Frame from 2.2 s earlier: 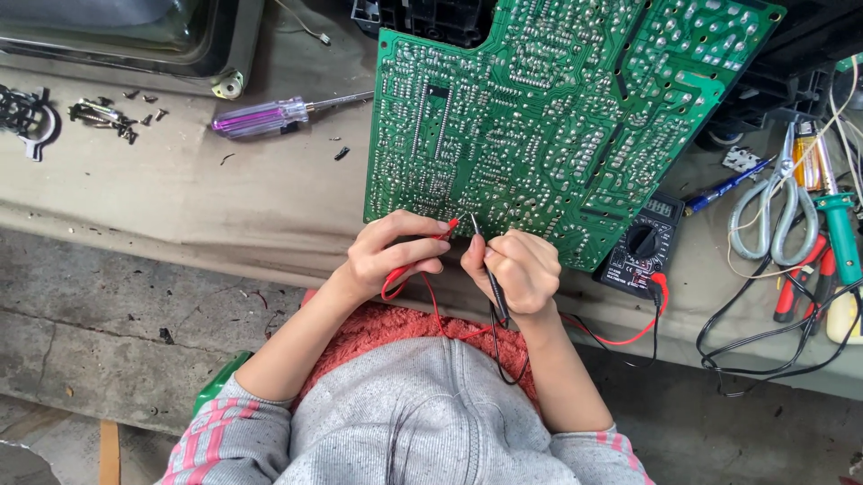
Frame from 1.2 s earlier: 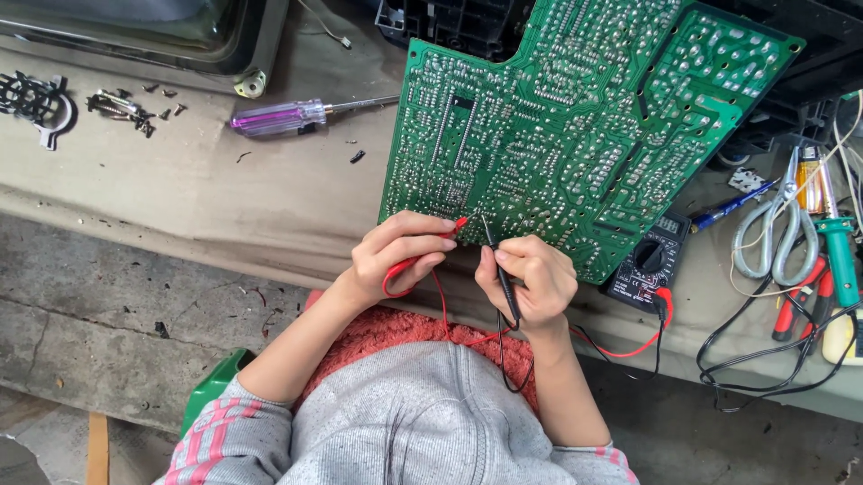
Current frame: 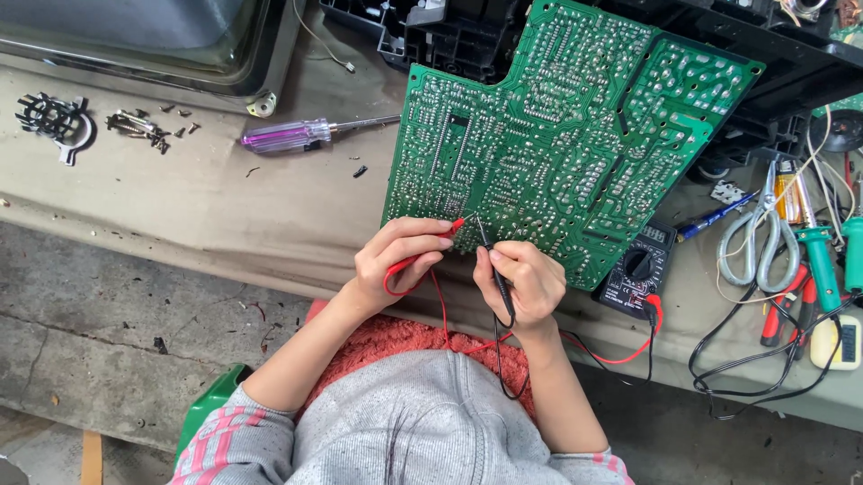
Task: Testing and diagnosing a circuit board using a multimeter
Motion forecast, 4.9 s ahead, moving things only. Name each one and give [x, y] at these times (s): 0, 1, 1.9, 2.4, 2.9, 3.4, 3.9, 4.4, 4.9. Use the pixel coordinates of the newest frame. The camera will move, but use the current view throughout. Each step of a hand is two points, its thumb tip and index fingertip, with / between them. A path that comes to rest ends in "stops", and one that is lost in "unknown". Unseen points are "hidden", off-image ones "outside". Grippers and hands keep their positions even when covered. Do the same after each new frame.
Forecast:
red multimeter probe: [429, 245] [432, 245] [431, 246] [431, 253] [435, 254] [432, 254] [441, 253] stops
black multimeter probe: [496, 272] [497, 277] [498, 276] [504, 284] [499, 281] [495, 280] [510, 287] stops
left hand: [436, 254]/[448, 242] [445, 254]/[455, 241] [441, 252]/[453, 239] [442, 261]/[454, 248] [447, 262]/[457, 251] [446, 258]/[456, 248] [455, 265]/[464, 252] stops
right hand: [483, 246]/[489, 258] [480, 249]/[486, 262] [482, 249]/[489, 261] [492, 257]/[498, 269] [485, 253]/[494, 266] [484, 252]/[490, 266] [500, 257]/[505, 272] stops

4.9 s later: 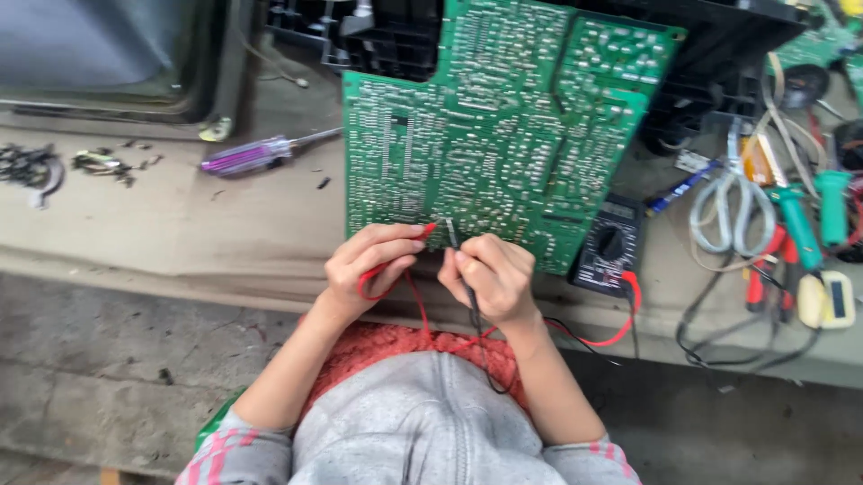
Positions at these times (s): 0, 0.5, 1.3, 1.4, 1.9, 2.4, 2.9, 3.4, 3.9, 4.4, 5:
red multimeter probe: [401, 252] [395, 251] [322, 260] [331, 260] [369, 264] stops
black multimeter probe: [464, 276] [459, 273] [458, 293] [458, 293] [453, 286] [448, 280] [445, 280] [445, 283] [452, 283] stops
left hand: [411, 256]/[423, 245] [406, 254]/[418, 245] [328, 264]/[334, 262] [348, 260]/[345, 261] [388, 262]/[388, 253] stops
right hand: [449, 249]/[456, 264] [446, 247]/[453, 262] [434, 271]/[451, 282] [431, 271]/[450, 282] [431, 259]/[447, 273] [426, 256]/[439, 270] [423, 259]/[436, 270] [427, 260]/[438, 271] [429, 262]/[442, 275] stops

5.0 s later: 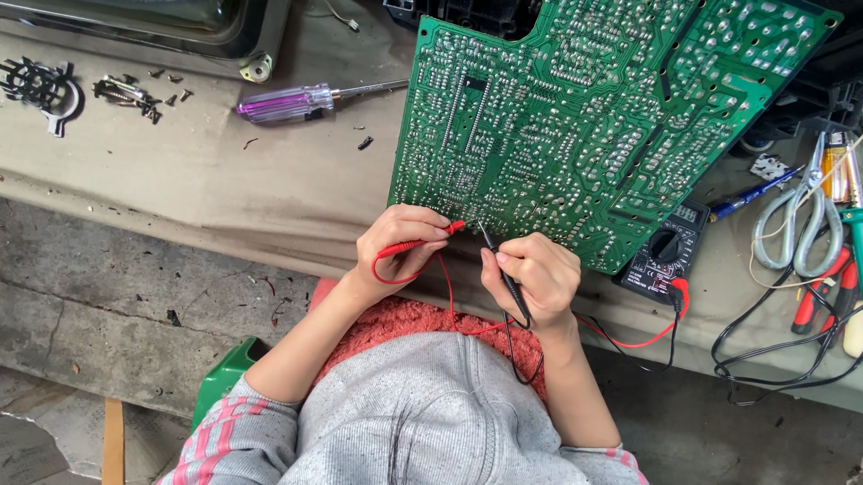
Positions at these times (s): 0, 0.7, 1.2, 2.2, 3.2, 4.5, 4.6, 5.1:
red multimeter probe: [422, 238] [423, 238] [426, 240] [417, 240] [422, 241] [433, 244] [432, 245] [439, 247]
left hand: [443, 238]/[443, 232] [444, 235]/[445, 229] [444, 235]/[446, 229] [440, 241]/[438, 235] [443, 241]/[444, 232] [453, 245]/[454, 239] stops

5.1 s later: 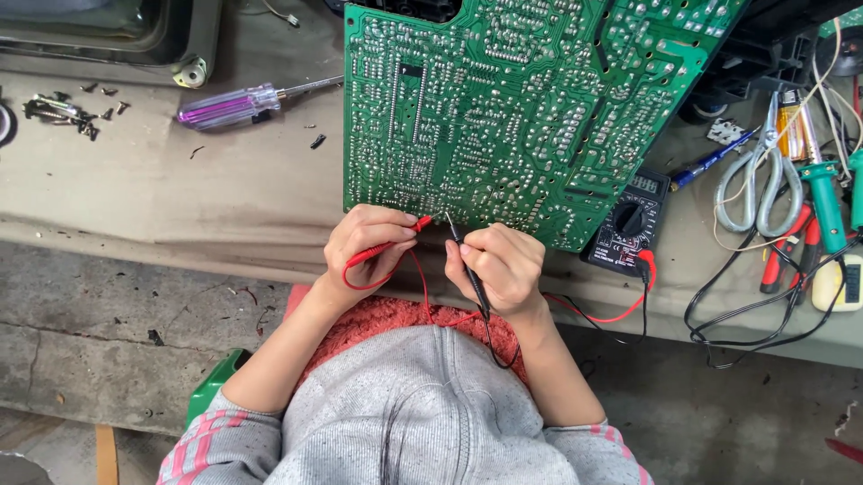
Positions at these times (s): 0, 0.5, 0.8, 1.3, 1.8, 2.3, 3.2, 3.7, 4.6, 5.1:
black multimeter probe: [469, 269] [465, 268] [468, 269] [475, 264] [469, 265] [475, 265] [472, 265] [485, 253] [472, 246] [475, 249]
left hand: [413, 238]/[413, 232] [415, 241]/[415, 235] [415, 245]/[418, 239] [412, 239]/[415, 233] [413, 239]/[417, 233] [413, 239]/[417, 233] [415, 249]/[424, 240] [426, 224]/[426, 220] stops
right hand: [450, 241]/[463, 256] [449, 242]/[459, 257] [450, 241]/[460, 256] [454, 236]/[467, 251] [449, 236]/[462, 254] [453, 235]/[466, 250] [450, 235]/[464, 253] [461, 220]/[475, 237] [451, 215]/[462, 228] [455, 221]/[466, 238]

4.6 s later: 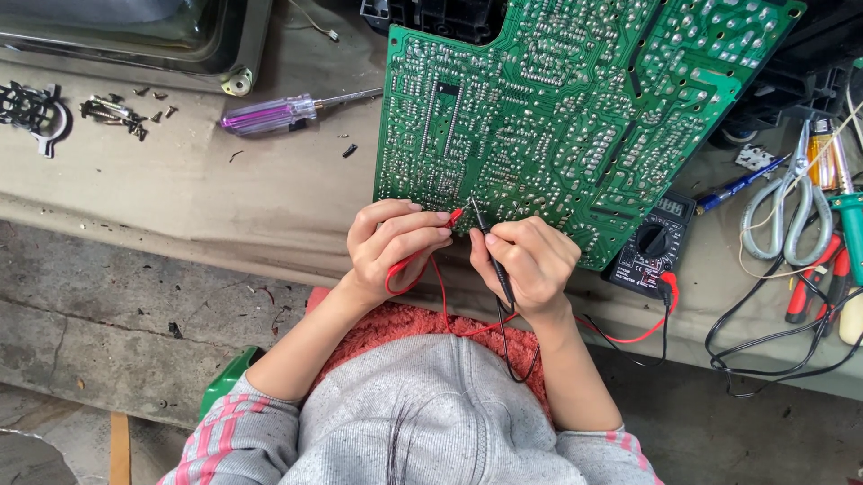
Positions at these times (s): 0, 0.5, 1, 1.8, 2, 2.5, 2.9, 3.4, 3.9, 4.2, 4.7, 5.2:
red multimeter probe: [426, 242] [425, 242] [434, 245] [434, 244] [433, 244] [437, 246] [437, 244] [441, 246] [448, 255] [452, 255] [437, 241] [428, 229]
black multimeter probe: [496, 260] [499, 263] [501, 263] [501, 261] [501, 262] [508, 262] [507, 262] [500, 267] [498, 269] [498, 269] [517, 271] [509, 260]
left hand: [446, 234]/[450, 229] [447, 236]/[450, 230] [450, 236]/[454, 230] [451, 235]/[455, 229] [452, 235]/[456, 229] [454, 240]/[458, 234] [455, 237]/[459, 231] [457, 237]/[461, 232] [450, 258]/[470, 238] [456, 261]/[474, 242] [457, 237]/[462, 229] [455, 222]/[452, 218]
right hand: [478, 228]/[488, 242] [481, 235]/[491, 252] [481, 232]/[495, 246] [482, 231]/[495, 247] [482, 231]/[495, 247] [489, 233]/[500, 249] [487, 232]/[499, 249] [484, 235]/[496, 252] [483, 234]/[496, 254] [482, 234]/[495, 254] [495, 237]/[508, 252] [490, 229]/[501, 243]

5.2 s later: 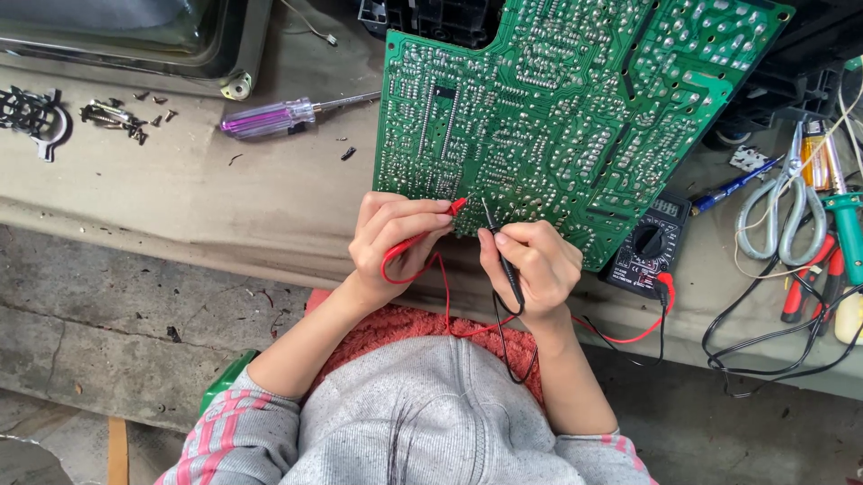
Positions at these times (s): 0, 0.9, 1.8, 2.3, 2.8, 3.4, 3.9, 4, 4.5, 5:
red multimeter probe: [425, 229] [415, 230] [434, 247] [438, 247] [416, 231] [431, 226] [433, 216] [434, 215] [436, 216] [455, 235]
black multimeter probe: [506, 260] [493, 255] [486, 256] [484, 258] [508, 268] [511, 254] [513, 246] stops
left hand: [452, 222]/[449, 218] [440, 221]/[441, 218] [444, 240]/[457, 226] [436, 256]/[459, 229] [445, 223]/[443, 216] [454, 218]/[455, 217] [459, 208]/[459, 204] [459, 207]/[459, 203] [460, 207]/[461, 203] [472, 219]/[476, 213]
right hand: [486, 229]/[497, 243] [473, 225]/[483, 240] [469, 223]/[480, 243] [469, 222]/[480, 248] [485, 230]/[497, 251] [489, 219]/[502, 237] [492, 210]/[506, 227] stops

